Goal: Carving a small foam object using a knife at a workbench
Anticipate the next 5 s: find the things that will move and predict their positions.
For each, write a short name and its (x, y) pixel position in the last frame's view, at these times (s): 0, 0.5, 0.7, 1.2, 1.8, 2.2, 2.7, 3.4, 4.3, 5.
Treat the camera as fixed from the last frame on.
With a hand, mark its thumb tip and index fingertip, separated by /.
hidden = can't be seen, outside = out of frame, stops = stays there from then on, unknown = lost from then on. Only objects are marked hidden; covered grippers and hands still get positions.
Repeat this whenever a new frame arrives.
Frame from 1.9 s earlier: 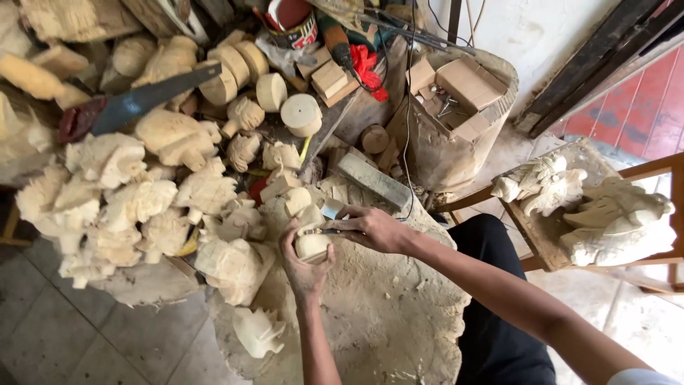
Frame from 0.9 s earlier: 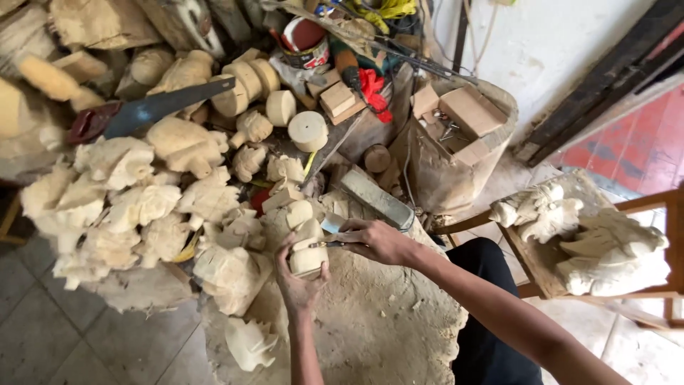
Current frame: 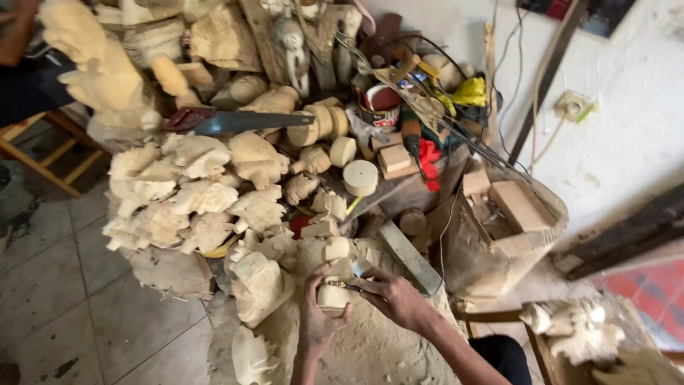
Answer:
right hand: (361, 295)/(344, 275) (364, 299)/(359, 291) (361, 298)/(357, 292) (369, 300)/(363, 292) (365, 300)/(358, 284) (359, 302)/(353, 287) (362, 303)/(354, 291) stops

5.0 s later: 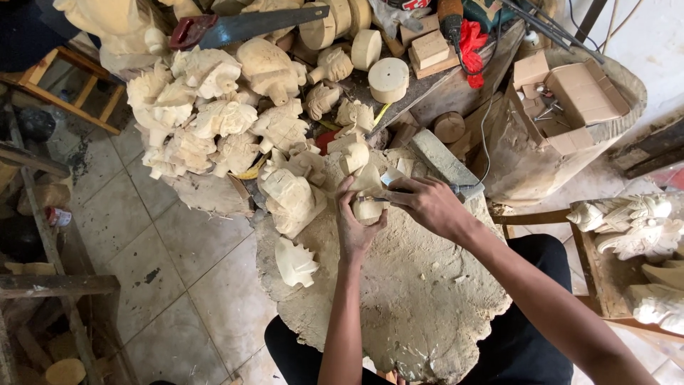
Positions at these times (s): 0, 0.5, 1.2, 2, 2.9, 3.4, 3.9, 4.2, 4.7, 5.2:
slim corded carving tool: (395, 198) (407, 196) (406, 208) (406, 206) (420, 203) (421, 198) (421, 200) (420, 203) (416, 201) (415, 199)
left hand: (388, 210)/(358, 189) (388, 210)/(357, 189) (393, 209)/(364, 190) (393, 210)/(369, 184) (391, 206)/(383, 180) (383, 214)/(373, 190) (377, 217)/(373, 187) (376, 218)/(373, 182) stops
right hand: (395, 204)/(388, 202) (408, 204)/(404, 201) (401, 216)/(397, 210) (403, 215)/(398, 208) (415, 209)/(409, 198) (414, 205)/(408, 193) (412, 205)/(407, 196) (411, 210)/(405, 200) (409, 206)/(405, 199) (407, 205)/(400, 199)

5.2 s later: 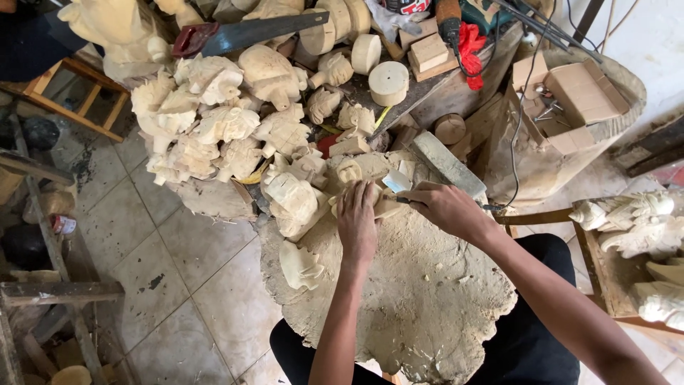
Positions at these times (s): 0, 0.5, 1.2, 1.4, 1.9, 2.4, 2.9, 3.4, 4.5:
left hand: (378, 222)/(371, 182) (380, 223)/(373, 183) (379, 222)/(370, 180) (384, 220)/(373, 183) (386, 223)/(375, 188) (387, 222)/(375, 187) (386, 224)/(366, 185) (381, 223)/(367, 186) (376, 225)/(358, 187)
right hand: (410, 207)/(403, 201) (411, 211)/(402, 204) (413, 208)/(410, 204) (414, 207)/(408, 202) (414, 209)/(410, 206) (412, 213)/(412, 209) (415, 218)/(414, 215) (412, 216)/(409, 210) (412, 217)/(409, 210)

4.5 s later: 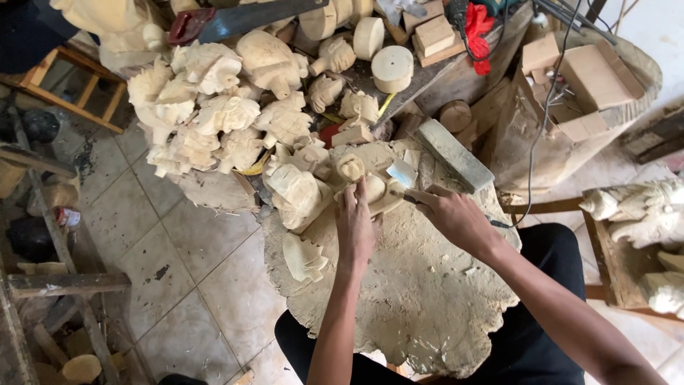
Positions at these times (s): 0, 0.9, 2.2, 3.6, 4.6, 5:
slim corded carving tool: (425, 203) (425, 205) (417, 211) (415, 217) (415, 212) (418, 211)
left hand: (380, 218)/(362, 179) (382, 209)/(361, 179) (383, 206)/(355, 181) (385, 214)/(368, 181) (390, 209)/(373, 177) (384, 206)/(376, 174)
right hand: (418, 210)/(414, 202) (420, 211)/(411, 199) (408, 218)/(401, 212) (407, 225)/(399, 220) (413, 223)/(407, 218) (416, 221)/(411, 216)

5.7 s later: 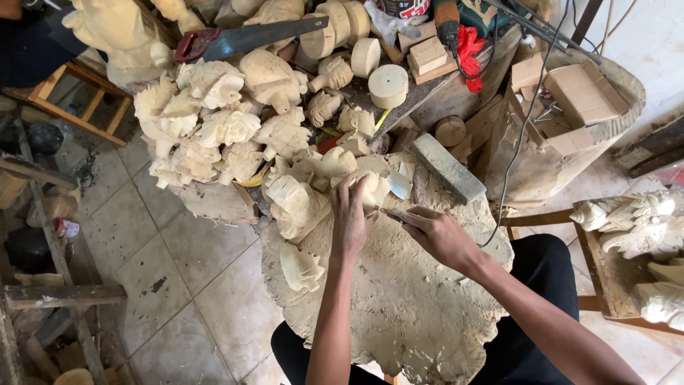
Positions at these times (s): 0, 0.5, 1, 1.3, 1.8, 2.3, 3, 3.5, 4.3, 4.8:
slim corded carving tool: (408, 221) (412, 217) (407, 213) (408, 211) (410, 211) (415, 211) (421, 208) (416, 214) (415, 215) (421, 217)
left hand: (379, 214)/(368, 176) (374, 209)/(360, 174) (377, 202)/(362, 169) (380, 201)/(364, 169) (381, 202)/(364, 165) (388, 199)/(371, 170) (392, 199)/(372, 170) (390, 200)/(371, 170) (386, 205)/(366, 177) (383, 213)/(360, 189)
right hand: (406, 230)/(401, 225) (412, 226)/(404, 220) (409, 222)/(399, 217) (408, 221)/(401, 217) (409, 223)/(403, 216) (414, 218)/(408, 215) (422, 215)/(413, 208) (412, 223)/(406, 215) stops

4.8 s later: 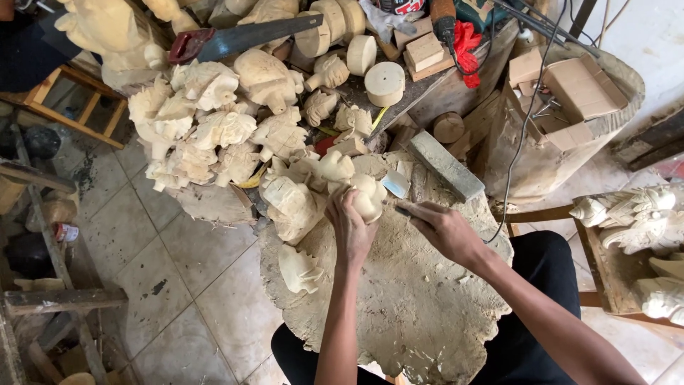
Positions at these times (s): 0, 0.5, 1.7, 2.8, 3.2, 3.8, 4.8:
small cream carved figurine: (357, 189) (375, 199) (371, 201) stops
left hand: (381, 213)/(356, 189) (389, 228)/(364, 204) (381, 219)/(354, 197) (381, 219)/(354, 194) (377, 218)/(350, 196) stops

